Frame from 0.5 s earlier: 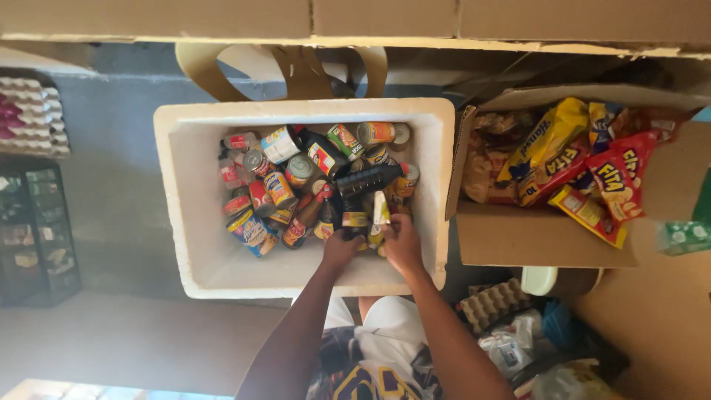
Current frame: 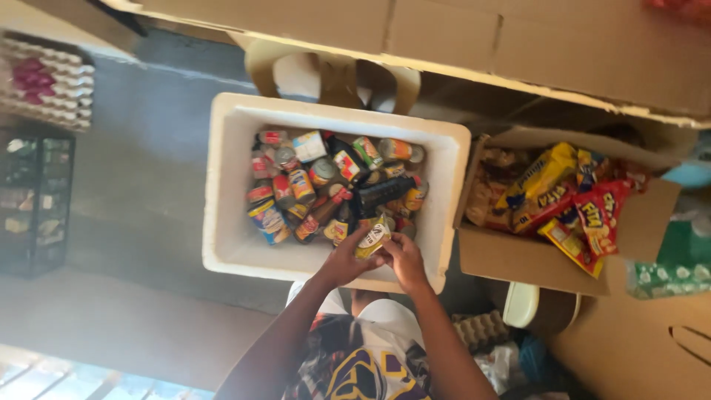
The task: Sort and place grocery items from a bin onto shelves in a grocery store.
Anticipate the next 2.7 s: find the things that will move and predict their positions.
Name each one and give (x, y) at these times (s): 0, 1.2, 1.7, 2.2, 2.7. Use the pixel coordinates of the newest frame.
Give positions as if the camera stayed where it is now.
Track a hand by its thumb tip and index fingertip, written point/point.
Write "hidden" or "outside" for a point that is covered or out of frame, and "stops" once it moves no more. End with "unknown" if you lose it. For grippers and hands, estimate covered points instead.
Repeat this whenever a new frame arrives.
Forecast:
yellow and white patis sauce pouch: (373, 238) (293, 247) (286, 240) (294, 256) (271, 230)
left hand: (377, 252)/(367, 225) (277, 304)/(293, 268) (270, 278)/(258, 232) (275, 268)/(290, 244) (258, 252)/(266, 232)
right hand: (386, 237)/(383, 235) (335, 219)/(336, 214) (320, 231)/(324, 220) (315, 229)/(326, 219) (299, 243)/(303, 239)

